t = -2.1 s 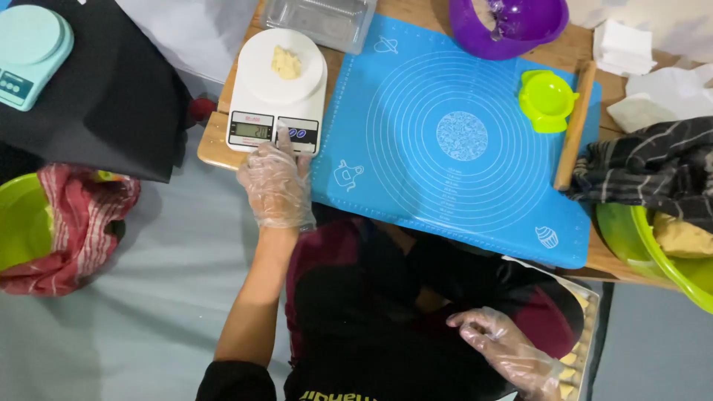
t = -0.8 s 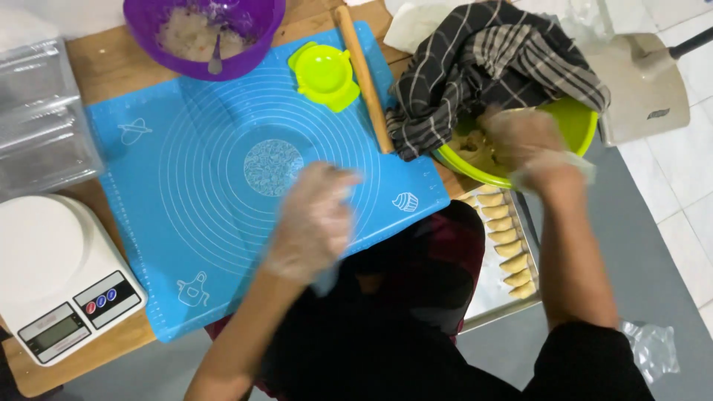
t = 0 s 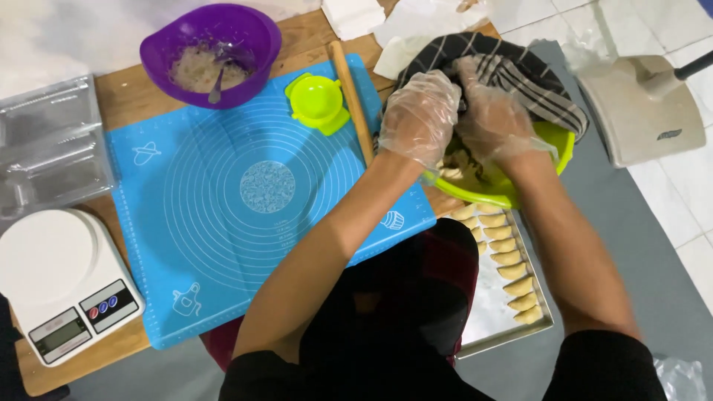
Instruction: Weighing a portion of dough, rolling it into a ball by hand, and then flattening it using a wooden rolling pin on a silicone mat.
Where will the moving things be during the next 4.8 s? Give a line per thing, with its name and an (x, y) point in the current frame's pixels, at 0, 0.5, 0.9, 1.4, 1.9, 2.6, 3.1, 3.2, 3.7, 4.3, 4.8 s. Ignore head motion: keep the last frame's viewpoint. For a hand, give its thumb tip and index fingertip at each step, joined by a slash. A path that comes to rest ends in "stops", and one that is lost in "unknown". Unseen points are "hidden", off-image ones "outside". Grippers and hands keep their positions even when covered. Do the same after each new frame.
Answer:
small pale yellow dough piece: hidden hidden hidden (230, 133) (230, 131) (226, 145) (227, 144) (222, 143) (238, 149) (227, 140) (223, 137)
black checkered cloth: (496, 76) (471, 117) (463, 124) stops
left hand: (426, 83)/(416, 98) (445, 190)/(449, 191) (385, 215)/(400, 184) (237, 132)/(238, 109) (261, 146)/(240, 125) (253, 166)/(230, 124) (243, 149)/(243, 146) (243, 143)/(241, 148) (262, 159)/(251, 125) (245, 153)/(241, 138) (236, 146)/(232, 125)
right hand: (482, 121)/(467, 63) (554, 212)/(538, 220) (448, 262)/(448, 232) (249, 139)/(237, 104) (230, 151)/(222, 107) (248, 146)/(252, 133) (244, 144)/(240, 139) (235, 146)/(235, 139) (254, 136)/(257, 135) (239, 147)/(238, 130) (250, 130)/(248, 121)

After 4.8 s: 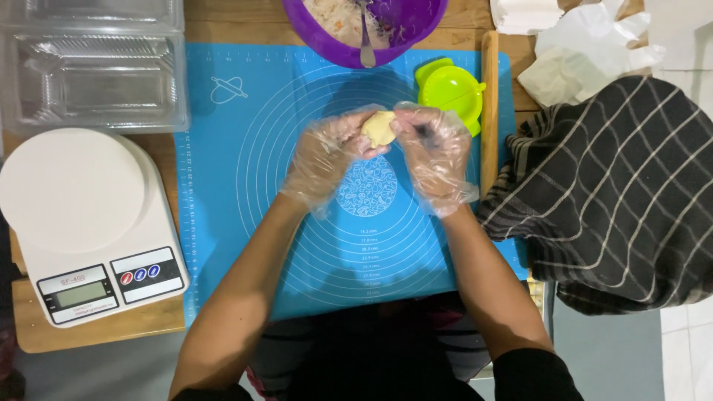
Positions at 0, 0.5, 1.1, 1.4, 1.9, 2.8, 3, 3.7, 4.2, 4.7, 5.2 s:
small pale yellow dough piece: (379, 128) (375, 123) (368, 124) (372, 129) (380, 132) (378, 129) (372, 126) (382, 138) (376, 128) (382, 146) (371, 131)
left hand: (377, 137)/(380, 109) (373, 132)/(371, 114) (376, 142)/(375, 130) (365, 139)/(362, 145) (378, 153)/(376, 105) (380, 142)/(373, 105) (382, 139)/(373, 119) (387, 144)/(380, 110) (383, 136)/(379, 111) (387, 159)/(385, 111) (381, 136)/(373, 117)
right hand: (394, 121)/(399, 110) (372, 133)/(381, 118) (373, 131)/(380, 112) (360, 137)/(369, 114) (380, 123)/(389, 107) (395, 122)/(395, 115) (393, 118)/(379, 118) (397, 126)/(403, 116) (386, 125)/(393, 109) (395, 118)/(394, 118) (405, 114)/(385, 111)

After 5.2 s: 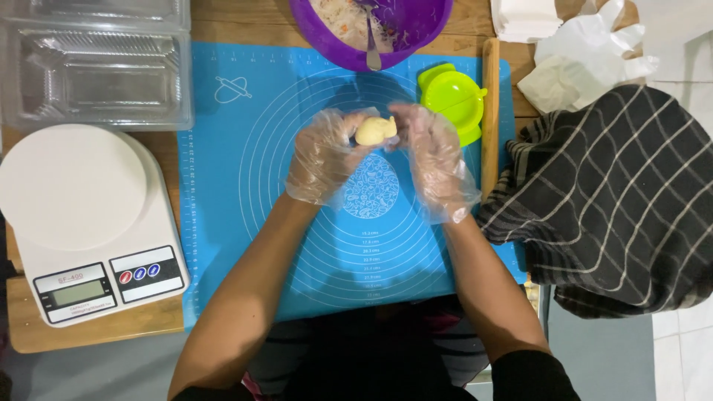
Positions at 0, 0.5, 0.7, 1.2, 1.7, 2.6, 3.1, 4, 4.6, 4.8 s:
small pale yellow dough piece: (374, 131) (377, 139) (379, 134) (380, 129) (385, 132) (380, 123) (387, 129) (387, 115) (385, 125) (384, 127)
left hand: (385, 136)/(378, 118) (392, 141)/(377, 126) (390, 142)/(377, 115) (387, 145)/(378, 102) (381, 141)/(379, 104) (383, 135)/(375, 120) (397, 142)/(383, 97) (382, 129)/(373, 101) (382, 137)/(377, 105) (381, 134)/(373, 110)
right hand: (409, 115)/(389, 112) (390, 128)/(391, 122) (393, 124)/(391, 112) (389, 127)/(383, 120) (393, 120)/(391, 123) (386, 126)/(390, 105) (408, 121)/(403, 114) (388, 122)/(391, 116) (392, 125)/(391, 127) (383, 127)/(390, 124)

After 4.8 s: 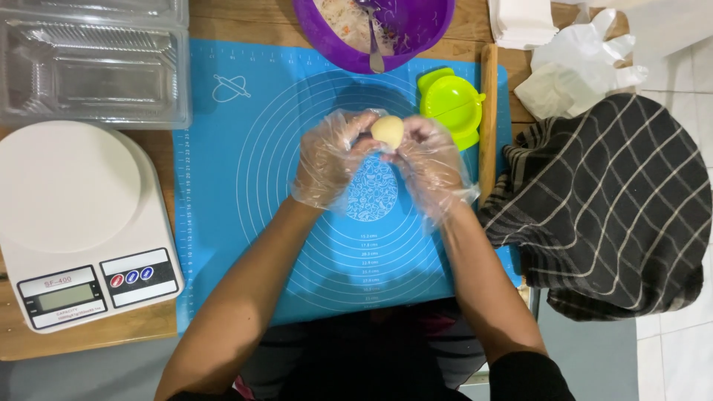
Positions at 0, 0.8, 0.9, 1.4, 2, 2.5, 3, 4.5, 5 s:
small pale yellow dough piece: (388, 131) (387, 133) (385, 140) (379, 145) (376, 128) (386, 134) (384, 135) (394, 124) (386, 130)
left hand: (384, 138)/(378, 114) (395, 146)/(385, 121) (395, 156)/(385, 120) (395, 148)/(387, 146) (392, 146)/(377, 105) (388, 167)/(389, 97) (391, 153)/(380, 112) (403, 144)/(394, 100) (388, 144)/(380, 92)
right hand: (387, 131)/(393, 129) (399, 129)/(405, 116) (395, 132)/(401, 120) (387, 131)/(396, 132) (395, 117)/(382, 118) (397, 122)/(398, 125) (404, 121)/(393, 131) (399, 123)/(398, 112) (406, 117)/(398, 103)

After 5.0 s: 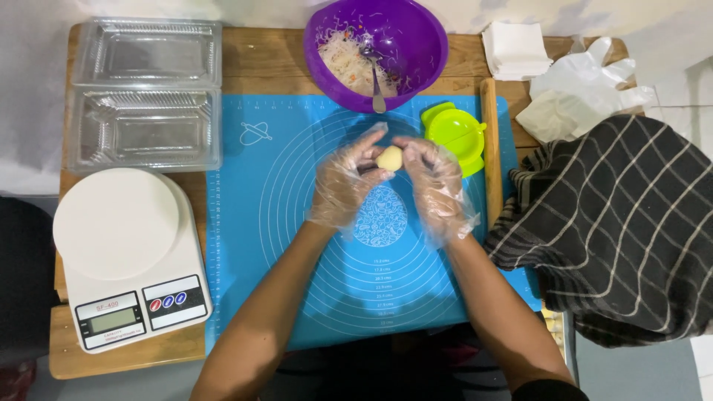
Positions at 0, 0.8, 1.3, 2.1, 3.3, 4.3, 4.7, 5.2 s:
left hand: (391, 172)/(381, 127) (386, 159)/(377, 142) (395, 166)/(383, 141) (388, 153)/(387, 134) (393, 155)/(385, 142) (373, 143)/(373, 130) (376, 144)/(376, 135) (378, 149)/(382, 134)
right hand: (406, 147)/(399, 136) (400, 150)/(405, 141) (405, 151)/(402, 141) (390, 149)/(388, 142) (394, 149)/(394, 143) (383, 163)/(392, 143) (370, 174)/(389, 135) (378, 168)/(388, 148)

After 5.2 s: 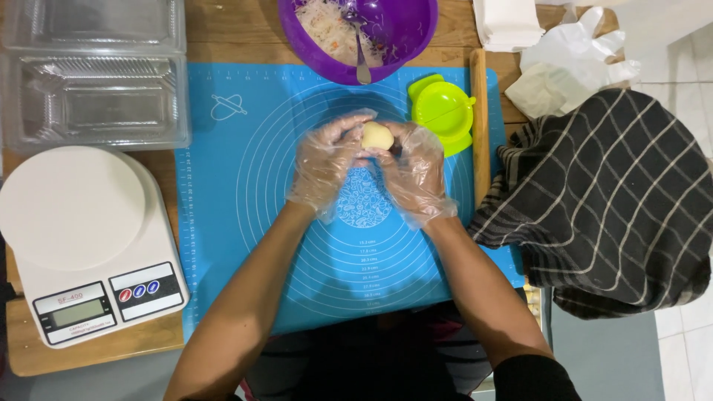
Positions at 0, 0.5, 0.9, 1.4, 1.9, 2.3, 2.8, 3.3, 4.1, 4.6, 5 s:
small pale yellow dough piece: (377, 137) (373, 142) (368, 142) (359, 130) (370, 138) (370, 138) (368, 134) (370, 141) (365, 127) (376, 137) (371, 134)
left hand: (366, 127)/(369, 111) (383, 153)/(372, 119) (373, 146)/(373, 132) (366, 140)/(370, 149) (373, 147)/(363, 154) (374, 147)/(363, 150) (382, 147)/(371, 152) (381, 147)/(368, 139) (373, 140)/(364, 99) (385, 147)/(388, 113) (375, 154)/(384, 106)
right hand: (365, 148)/(377, 125) (366, 151)/(378, 156) (377, 140)/(380, 136) (368, 151)/(381, 117) (385, 132)/(386, 129) (381, 133)/(384, 130) (383, 133)/(390, 110) (381, 135)/(381, 129) (378, 131)/(372, 123) (386, 128)/(391, 136) (383, 133)/(385, 112)

